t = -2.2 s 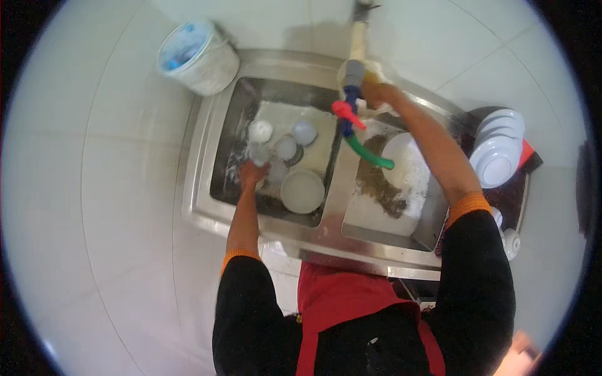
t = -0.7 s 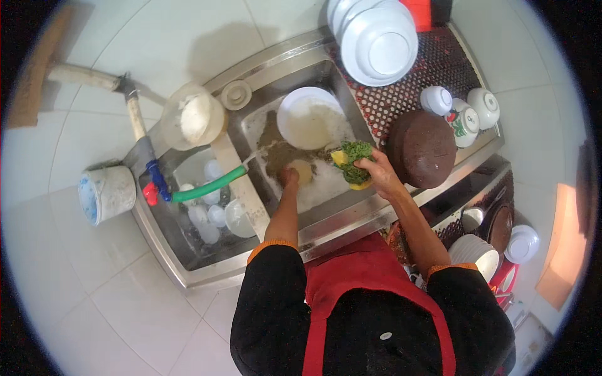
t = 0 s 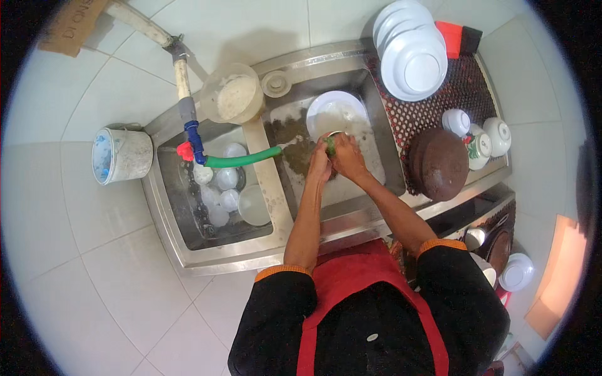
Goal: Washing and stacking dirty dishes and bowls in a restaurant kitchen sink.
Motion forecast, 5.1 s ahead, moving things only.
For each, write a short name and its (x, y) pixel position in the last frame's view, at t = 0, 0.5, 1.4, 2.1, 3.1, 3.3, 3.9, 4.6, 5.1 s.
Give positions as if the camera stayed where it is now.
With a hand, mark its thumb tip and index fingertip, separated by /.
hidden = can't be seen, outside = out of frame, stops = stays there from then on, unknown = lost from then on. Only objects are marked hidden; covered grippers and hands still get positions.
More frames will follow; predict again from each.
green and yellow scrubbing sponge: (331, 147) (370, 160) (402, 192) (382, 192) (351, 164) (325, 143) (323, 123) stops
small white cup: (332, 140) (278, 172) hidden hidden hidden hidden hidden hidden hidden
white plate: (339, 120) (339, 120) (334, 127) (321, 138) (326, 146) (337, 161) (327, 132) (312, 134) (312, 134)
stack of white bowls: (255, 204) (255, 204) (255, 204) (255, 204) (255, 204) (255, 204) (255, 204) (268, 200) (265, 198)
left hand: (326, 141)/(333, 135) (277, 182)/(264, 163) (325, 138)/(314, 143) (300, 146)/(290, 146) (306, 145)/(301, 143) (304, 155)/(309, 152) (300, 144)/(306, 142) (261, 201)/(258, 200) (244, 192)/(257, 190)
right hand: (334, 153)/(334, 143) (373, 159)/(372, 150) (403, 188)/(400, 179) (385, 185)/(380, 181) (360, 159)/(356, 148) (323, 148)/(326, 131) (300, 124)/(296, 131) (260, 191)/(271, 175) (266, 191)/(270, 193)

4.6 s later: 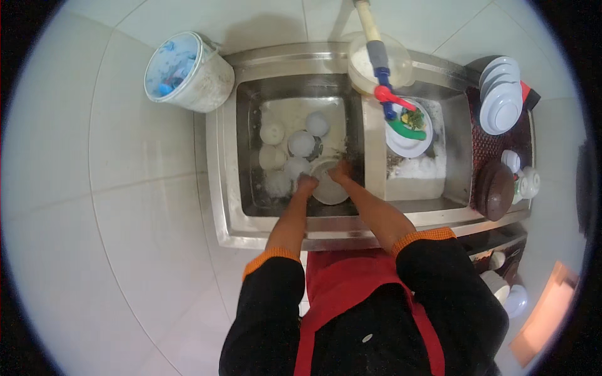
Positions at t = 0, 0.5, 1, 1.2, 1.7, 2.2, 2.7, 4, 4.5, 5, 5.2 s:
stack of white bowls: (329, 180) (326, 178) (315, 165) (311, 146) (318, 135) (315, 145) (310, 154) (300, 166) (307, 176) (310, 176) (320, 180)
left hand: (317, 179)/(311, 177) (305, 165)/(317, 167) (290, 154)/(312, 156) (285, 142)/(310, 136) unknown
right hand: (326, 169)/(340, 156) (328, 170)/(327, 174) (327, 162)/(331, 141) (322, 159)/(322, 130) (291, 171)/(315, 128) (299, 174)/(327, 132) (304, 189)/(342, 146) (332, 143)/(309, 145) (337, 151)/(315, 141) (338, 128)/(314, 140) (355, 127)/(321, 140)

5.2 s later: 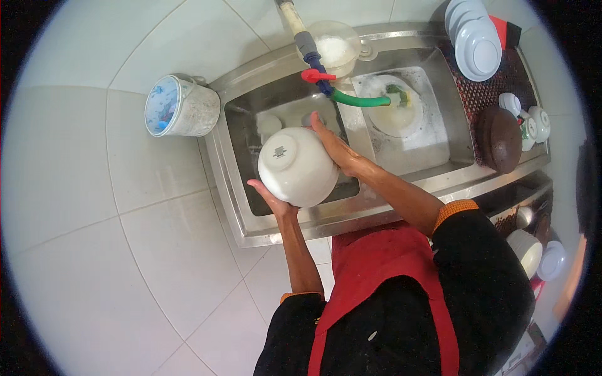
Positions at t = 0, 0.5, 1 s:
stack of white bowls: (297, 167) (295, 170) (292, 180)
right hand: (316, 113)/(299, 133) (312, 121)/(296, 138) (305, 145)/(293, 146)

